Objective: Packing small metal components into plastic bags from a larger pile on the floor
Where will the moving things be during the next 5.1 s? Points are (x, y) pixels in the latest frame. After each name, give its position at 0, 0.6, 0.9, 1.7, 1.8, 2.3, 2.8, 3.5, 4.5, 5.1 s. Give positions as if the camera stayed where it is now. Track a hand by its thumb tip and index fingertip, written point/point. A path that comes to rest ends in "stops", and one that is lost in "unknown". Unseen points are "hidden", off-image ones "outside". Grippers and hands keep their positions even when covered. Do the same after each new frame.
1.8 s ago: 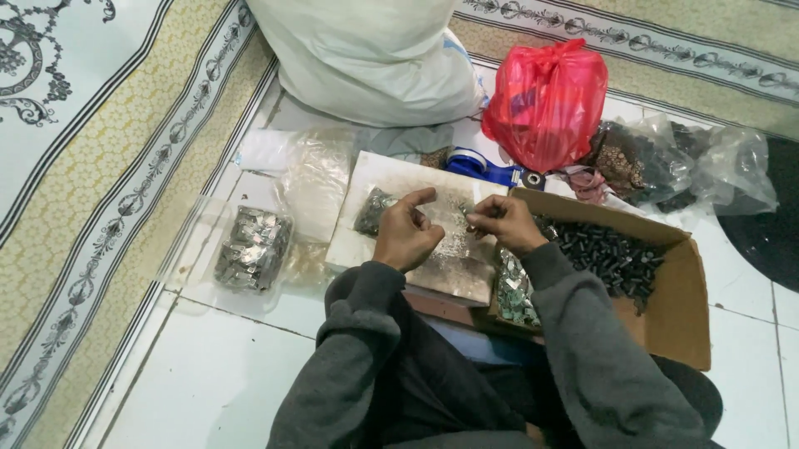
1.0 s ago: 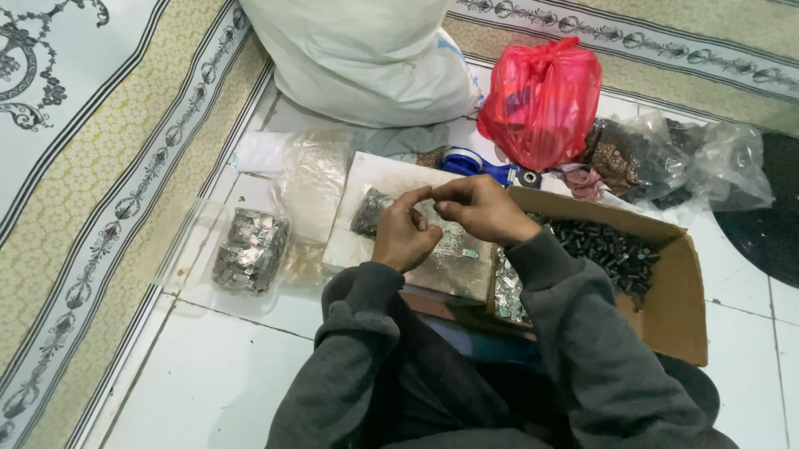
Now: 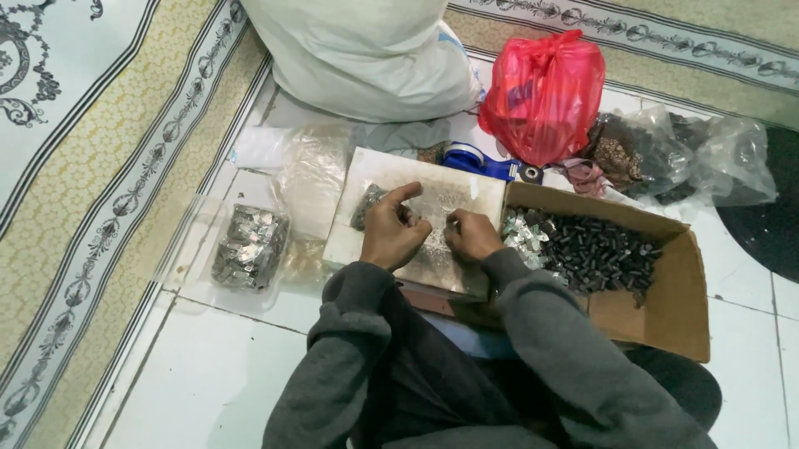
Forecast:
clear plastic bag of metal clips: (371, 207) (371, 207) (369, 208) (438, 222) (438, 218) (445, 222) (455, 214) (452, 225) (447, 239) (453, 237)
small metal clip: (451, 228) (457, 200) hidden hidden hidden hidden hidden hidden hidden hidden
left hand: (420, 227)/(418, 189) (421, 229)/(421, 188) (422, 224)/(424, 182) (433, 193)/(434, 190) (433, 189)/(435, 184) (447, 196)/(429, 159) (442, 253)/(405, 196) (444, 230)/(424, 185) (466, 207)/(444, 209) (443, 200)/(446, 182)
right hand: (450, 237)/(450, 224) (456, 210)/(461, 200) (441, 195)/(439, 180) (490, 200)/(468, 187) (478, 203)/(476, 200) (466, 196)/(472, 196) (470, 179)/(474, 181) (479, 210)/(488, 206) (483, 237)/(472, 223) (499, 241)/(463, 218)

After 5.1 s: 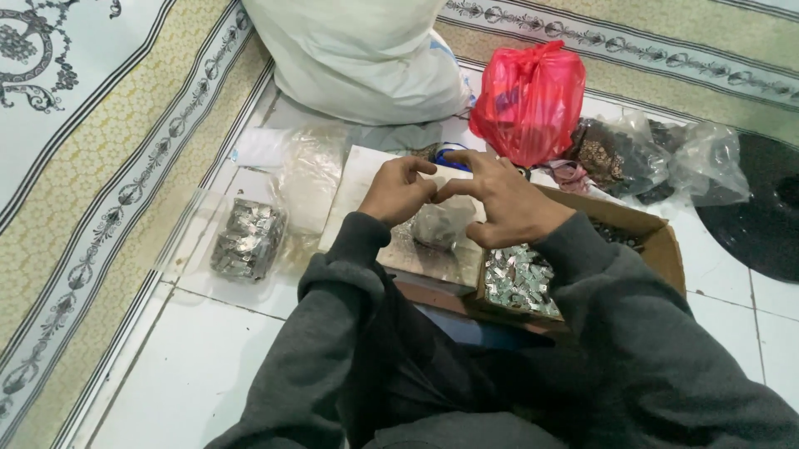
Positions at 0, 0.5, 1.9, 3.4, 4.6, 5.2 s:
clear plastic bag of metal clips: (437, 222) (443, 220) (439, 251) (435, 224) stops
left hand: (428, 188)/(432, 173) (426, 196)/(411, 189) (428, 315)/(425, 311) (428, 282)/(441, 265) (429, 269)/(419, 275) (441, 286)/(438, 252)
right hand: (479, 224)/(446, 202) (479, 202)/(484, 203) (472, 289)/(467, 281) (464, 282)/(458, 276) (461, 267)/(469, 247) (449, 291)/(442, 271)

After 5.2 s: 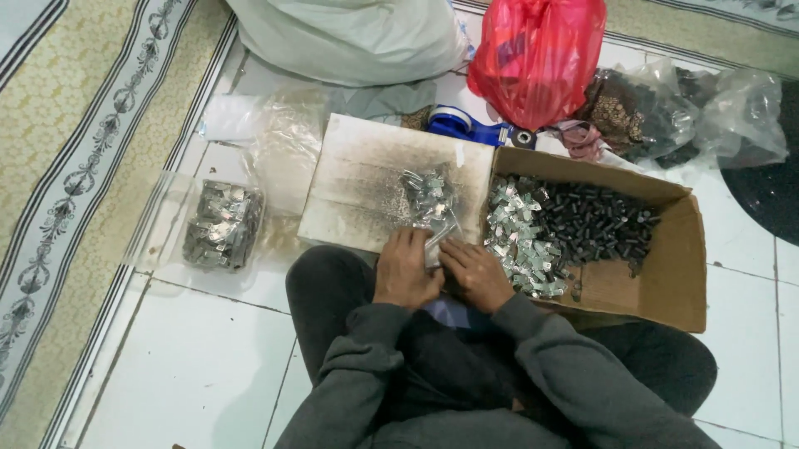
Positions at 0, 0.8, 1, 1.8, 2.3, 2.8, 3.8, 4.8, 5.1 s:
left hand: (437, 271)/(433, 235) (434, 259)/(439, 258) (438, 261)/(438, 259) (432, 255)/(432, 241) (426, 230)/(420, 226) (416, 228)/(412, 227) (431, 237)/(438, 234) (422, 223)/(421, 220) (420, 213)/(415, 218)
right hand: (446, 274)/(439, 252) (412, 200)/(420, 163) (412, 202)/(423, 164) (465, 248)/(455, 241) (461, 232)/(460, 216) (448, 241)/(448, 233) (455, 244)/(449, 233) (461, 224)/(462, 209) (463, 216)/(463, 203)

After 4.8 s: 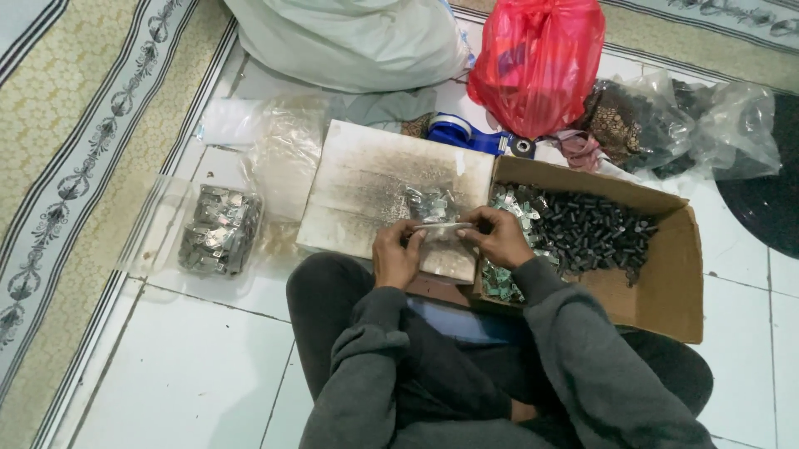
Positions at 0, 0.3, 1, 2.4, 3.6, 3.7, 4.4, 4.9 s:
clear plastic bag of metal clips: (433, 211) (432, 212) (432, 210) (429, 210) (432, 213) (434, 212) (443, 236) (451, 232)
left hand: (421, 235)/(420, 232) (420, 225)/(414, 230) (413, 220)/(411, 225) (410, 214)/(407, 222) (423, 238)/(374, 182) (443, 238)/(391, 194) (454, 240)/(428, 201) (458, 235)/(438, 221)
right hand: (461, 236)/(462, 221) (463, 228)/(463, 215) (458, 227)/(466, 205) (450, 214)/(455, 205) (449, 210)/(445, 197) (458, 202)/(458, 192) (456, 232)/(453, 218) (463, 216)/(464, 211)

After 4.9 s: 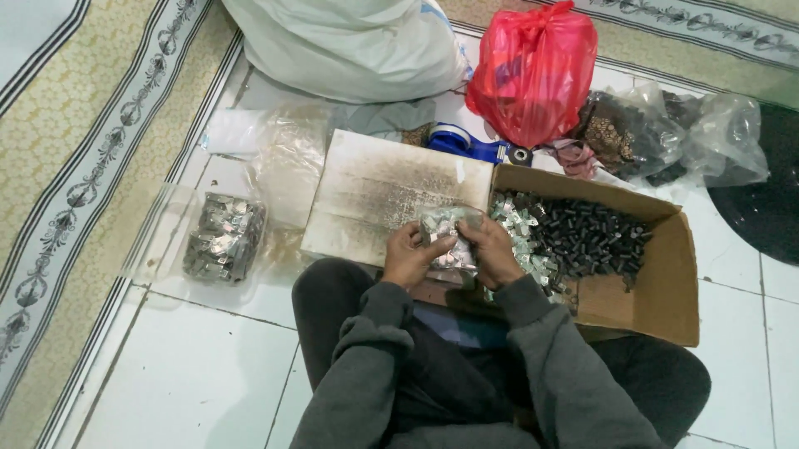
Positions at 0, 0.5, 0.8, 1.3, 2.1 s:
clear plastic bag of metal clips: (448, 237) (444, 239) (442, 239) (429, 228) (430, 224)
left hand: (456, 240)/(435, 227) (449, 237)/(421, 228) (446, 240)/(432, 240) (419, 227)/(400, 224) (417, 230)/(396, 212)
right hand: (459, 221)/(461, 216) (455, 221)/(458, 219) (450, 225)/(453, 227) (440, 222)/(463, 207) (450, 229)/(459, 210)

